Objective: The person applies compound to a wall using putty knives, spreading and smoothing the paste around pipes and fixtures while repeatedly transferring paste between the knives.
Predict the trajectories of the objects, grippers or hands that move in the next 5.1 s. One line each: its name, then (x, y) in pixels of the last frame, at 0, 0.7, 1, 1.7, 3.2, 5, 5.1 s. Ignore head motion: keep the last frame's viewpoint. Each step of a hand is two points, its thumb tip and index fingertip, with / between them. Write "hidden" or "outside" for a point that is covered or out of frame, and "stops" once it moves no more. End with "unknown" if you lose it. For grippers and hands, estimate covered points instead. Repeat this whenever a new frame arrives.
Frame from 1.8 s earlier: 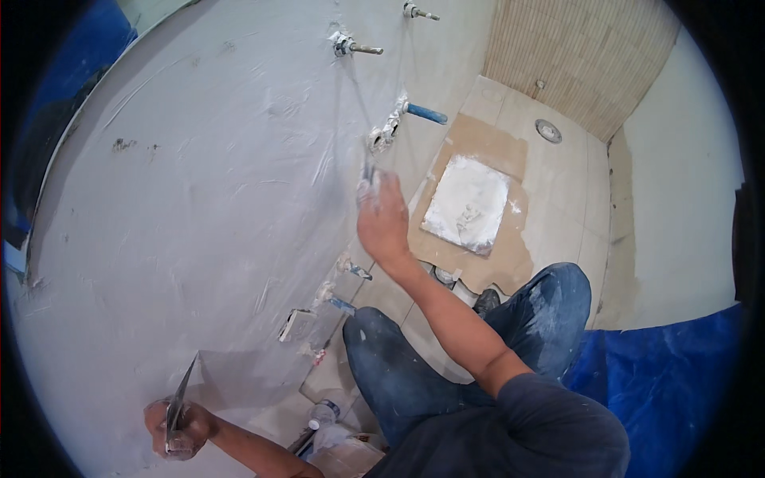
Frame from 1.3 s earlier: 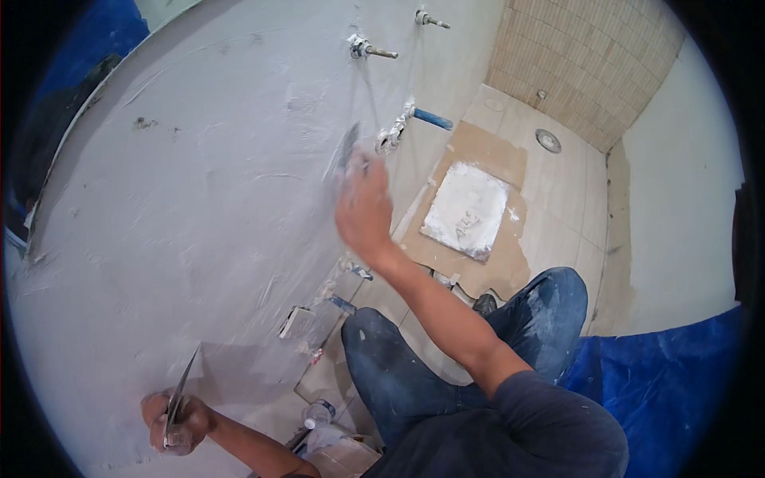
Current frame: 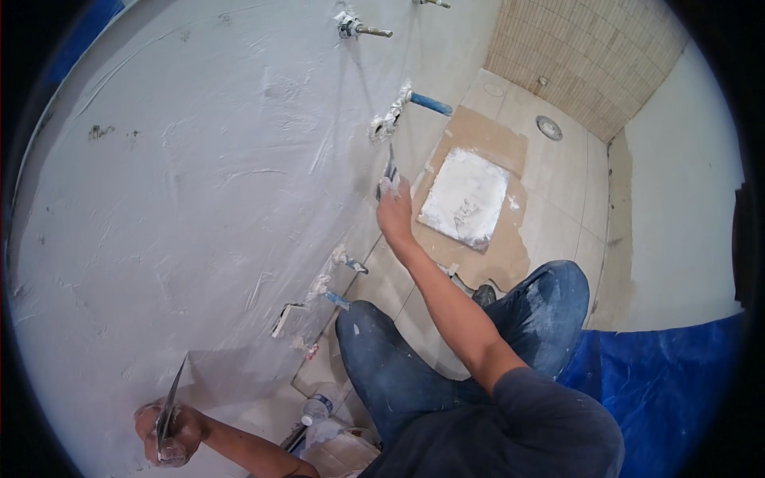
wide metal putty knife: (169, 403) (168, 404) (167, 403) (167, 404) (157, 395) (119, 411) (115, 412)
wide metal putty knife: (388, 171) (381, 184) (328, 186) (372, 211) (504, 178) (469, 219) (469, 225)
left hand: (156, 434)/(147, 422) (152, 432)/(147, 424) (143, 414)/(149, 423) (156, 441)/(148, 424) (131, 392)/(128, 405) (108, 396)/(96, 414) (109, 392)/(98, 412)
right hand: (388, 181)/(391, 173) (378, 187)/(380, 187) (341, 211)/(350, 182) (364, 208)/(366, 210) (529, 181)/(509, 168) (478, 224)/(473, 224) (479, 227)/(475, 228)

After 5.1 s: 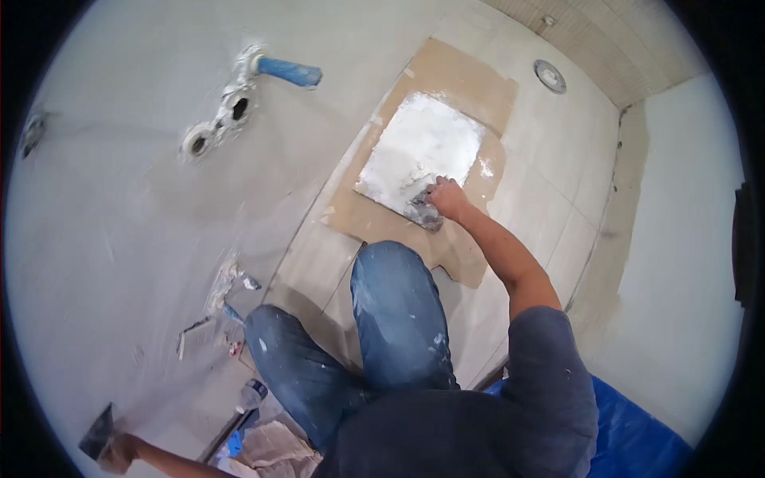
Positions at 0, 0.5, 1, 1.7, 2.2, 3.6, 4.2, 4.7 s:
wide metal putty knife: (98, 434) (105, 432) (147, 396) (219, 374) (219, 372) (237, 385) (266, 385) (260, 405)
wide metal putty knife: (424, 192) (452, 176) (373, 258) (221, 400) (238, 370) (299, 279) (207, 153) (146, 175)
left hand: (90, 421)/(89, 437) (96, 438)/(104, 446) (135, 416)/(123, 395) (212, 380)/(211, 369) (204, 383)/(204, 369) (210, 390)/(209, 370) (247, 388)/(247, 373) (240, 404)/(241, 391)
right hand: (437, 197)/(432, 197) (458, 174)/(451, 162) (438, 267)/(398, 208) (259, 405)/(218, 417) (252, 391)/(240, 354) (301, 289)/(282, 278) (211, 168)/(219, 159) (155, 209)/(162, 172)

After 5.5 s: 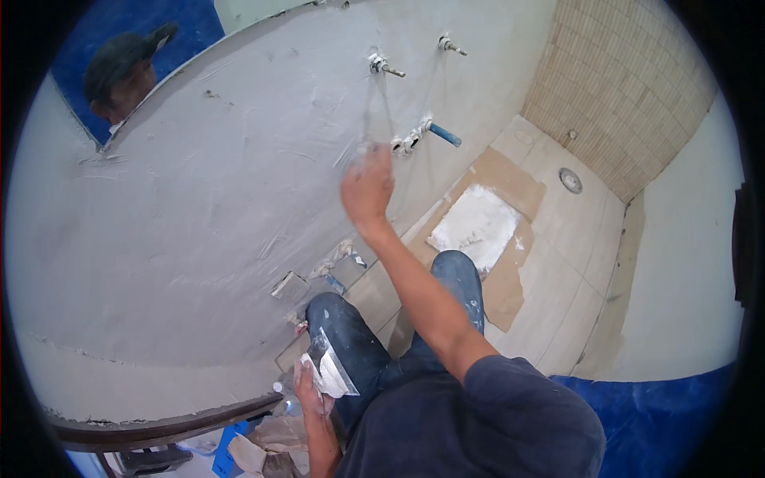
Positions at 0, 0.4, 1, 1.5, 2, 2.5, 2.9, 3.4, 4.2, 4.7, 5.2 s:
wide metal putty knife: (362, 155) (391, 153) (391, 171) (330, 199) (369, 178) (382, 211) (361, 220) (358, 212) (388, 219) (373, 225) (379, 211)
right hand: (363, 158)/(372, 145) (394, 158)/(401, 154) (387, 187)/(392, 171) (341, 213)/(342, 188) (363, 190)/(372, 181) (381, 212)/(387, 211) (360, 225)/(370, 210) (362, 220)/(374, 212) (384, 219)/(391, 219) (368, 228)/(376, 220) (388, 194)/(378, 194)

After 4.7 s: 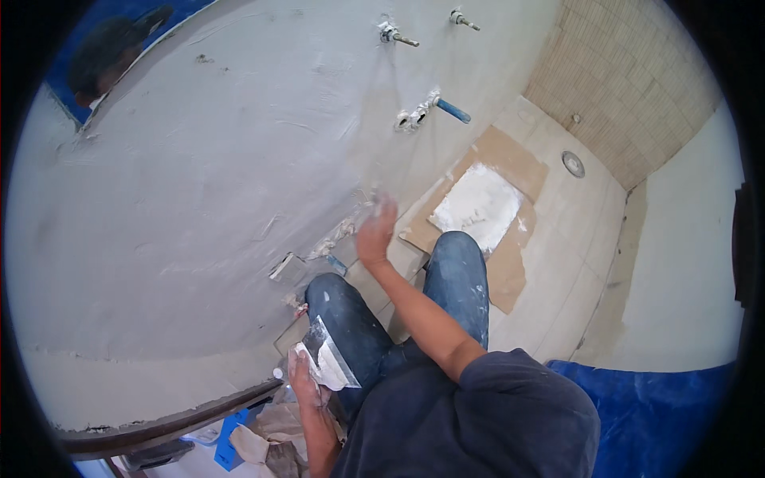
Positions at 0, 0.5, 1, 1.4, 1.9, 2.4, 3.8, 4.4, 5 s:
wide metal putty knife: (327, 358) (327, 357) (330, 354) (326, 358) (329, 356) (325, 355) (322, 355) (329, 350) (342, 289)
wide metal putty knife: (375, 203) (381, 189) (366, 114) (401, 198) (389, 207) (386, 160) (384, 207) (357, 169) (373, 294)
left hand: (300, 351)/(302, 338) (302, 351)/(306, 338) (303, 346)/(307, 337) (301, 350)/(303, 338) (301, 347)/(299, 338) (298, 347)/(299, 335) (300, 348)/(297, 335) (302, 342)/(302, 330) (322, 294)/(326, 286)
right hand: (370, 207)/(378, 198) (391, 171)/(380, 171) (370, 113)/(380, 104) (399, 191)/(403, 189) (380, 208)/(390, 196) (382, 155)/(388, 160) (387, 198)/(389, 201) (365, 140)/(357, 147) (388, 295)/(380, 282)

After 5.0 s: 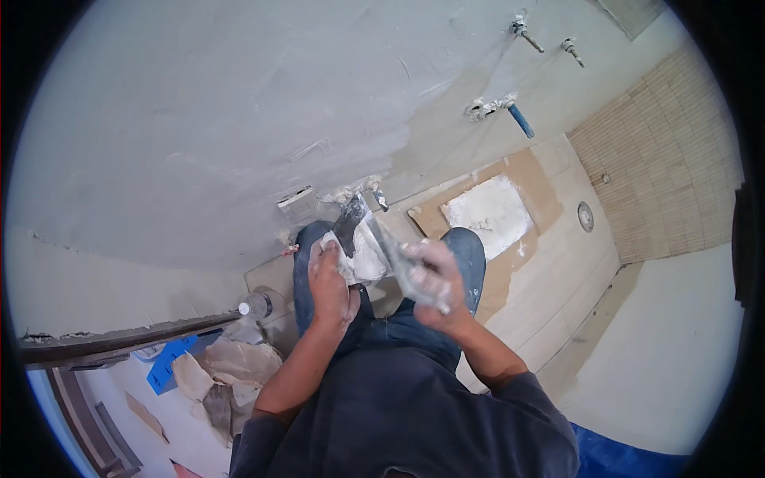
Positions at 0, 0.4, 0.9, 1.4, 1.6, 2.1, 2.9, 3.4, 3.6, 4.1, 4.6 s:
wide metal putty knife: (356, 243) (355, 250) (361, 264) (283, 200) (262, 174) (249, 184) (251, 188) (248, 188) (255, 188) (274, 183) (277, 184)
wide metal putty knife: (400, 261) (425, 238) (405, 275) (460, 217) (437, 204) (387, 217) (380, 204) (378, 217) (378, 211) (392, 180) (389, 218)
left hand: (334, 241)/(340, 233) (325, 234)/(332, 226) (353, 234)/(361, 226) (268, 143)/(269, 146) (274, 118)/(266, 119) (264, 125)/(241, 127) (262, 126)/(239, 132) (259, 127)/(231, 136) (266, 127)/(237, 134) (284, 125)/(261, 128) (283, 126)/(255, 137)
right hand: (413, 267)/(416, 251) (442, 253)/(417, 239) (434, 284)/(400, 290) (465, 223)/(460, 207) (444, 207)/(436, 200) (392, 215)/(393, 217) (380, 209)/(379, 209) (378, 215)/(374, 217) (379, 206)/(374, 208) (392, 178)/(388, 179) (388, 213)/(385, 213)

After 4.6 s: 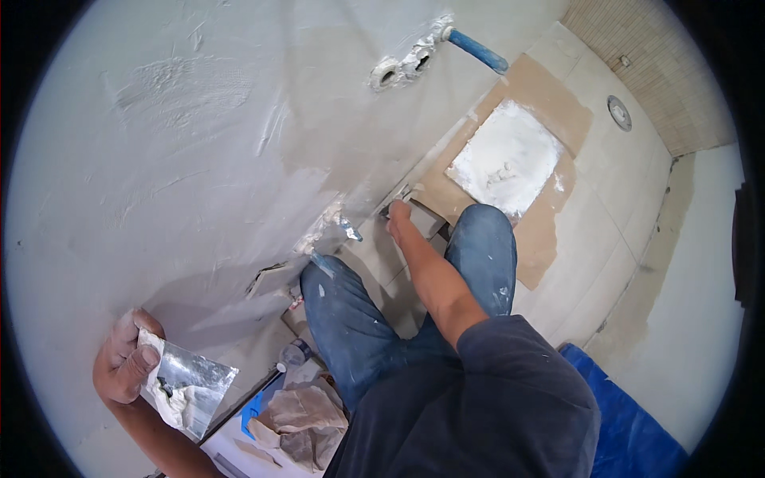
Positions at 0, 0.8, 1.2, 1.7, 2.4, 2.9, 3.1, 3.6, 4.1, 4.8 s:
wide metal putty knife: (398, 201) (378, 181) (390, 159) (398, 196) (365, 159) (395, 204) (385, 195) (397, 206) (384, 189) (405, 200)
left hand: (150, 351)/(152, 341) (160, 347)/(166, 334) stops
right hand: (394, 197)/(392, 197) (382, 165)/(373, 167) (400, 152)/(390, 146) (396, 185)/(392, 184) (373, 144)/(362, 134) (399, 196)/(392, 196) (387, 181)/(378, 183) (398, 198)/(396, 197) (384, 174)/(378, 171) (407, 190)/(406, 183)

